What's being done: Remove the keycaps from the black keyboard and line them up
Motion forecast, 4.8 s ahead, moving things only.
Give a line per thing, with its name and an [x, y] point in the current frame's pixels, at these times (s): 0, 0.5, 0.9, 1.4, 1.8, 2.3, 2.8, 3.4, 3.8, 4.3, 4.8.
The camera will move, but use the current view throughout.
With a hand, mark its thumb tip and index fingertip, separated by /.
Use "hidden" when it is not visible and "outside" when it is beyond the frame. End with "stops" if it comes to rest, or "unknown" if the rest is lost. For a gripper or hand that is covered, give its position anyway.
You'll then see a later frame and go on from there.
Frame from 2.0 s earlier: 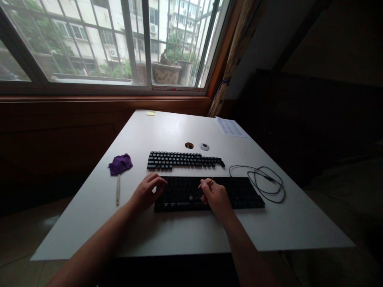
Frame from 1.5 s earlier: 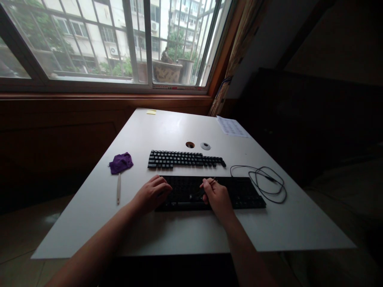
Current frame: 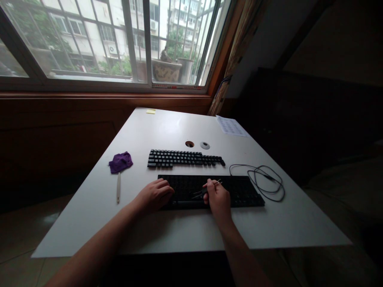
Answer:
wire keycap puller: [207, 188] [200, 189] [200, 183] [204, 184] [209, 188] [210, 189] [209, 191] [208, 176] [187, 173] [183, 175] [184, 170]
black keycap: hidden hidden hidden hidden hidden hidden [198, 193] [176, 172] [173, 173] [174, 175] [177, 169]
left hand: [170, 194]/[173, 195] [170, 194]/[173, 195] [170, 194]/[173, 195] [170, 194]/[173, 195] [175, 194]/[179, 192] [189, 195]/[192, 194] [189, 194]/[192, 191] [174, 176]/[176, 171] [171, 177]/[165, 177] [172, 178]/[165, 177] [166, 171]/[166, 170]
right hand: [209, 180]/[205, 188] [197, 187]/[198, 195] [195, 181]/[196, 190] [201, 181]/[199, 189] [207, 185]/[204, 191] [208, 186]/[203, 192] [206, 188]/[202, 190] [203, 174]/[198, 174] [181, 175]/[179, 171] [177, 178]/[175, 174] [180, 172]/[179, 169]

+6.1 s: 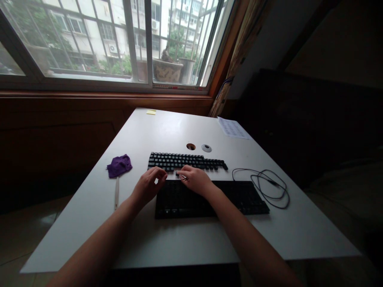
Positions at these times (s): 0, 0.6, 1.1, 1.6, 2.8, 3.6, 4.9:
left hand: [165, 177]/[165, 178] [165, 177]/[165, 179] [165, 177]/[165, 179] [165, 177]/[166, 179] [165, 177]/[164, 178] [165, 177]/[165, 178] [177, 191]/[177, 191]
right hand: [181, 177]/[177, 175] [180, 175]/[175, 171] [179, 175]/[175, 170] [180, 175]/[175, 170] [177, 175]/[172, 169] [182, 172]/[178, 169] [197, 199]/[193, 195]

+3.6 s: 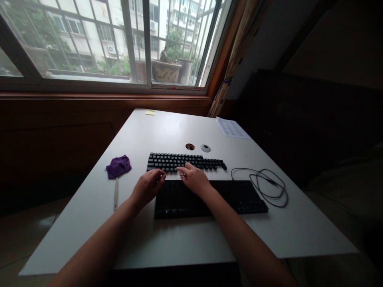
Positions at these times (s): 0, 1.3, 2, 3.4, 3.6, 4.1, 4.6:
wire keycap puller: [184, 175] hidden [209, 187] [205, 188] [206, 188] hidden hidden
left hand: [164, 177]/[164, 179] [176, 191]/[176, 191] [177, 195]/[180, 191] [179, 199]/[182, 193] [178, 198]/[179, 192] stops
right hand: [181, 173]/[178, 169] [197, 199]/[193, 195] [191, 198]/[186, 192] [186, 200]/[180, 195] [185, 200]/[181, 194] stops

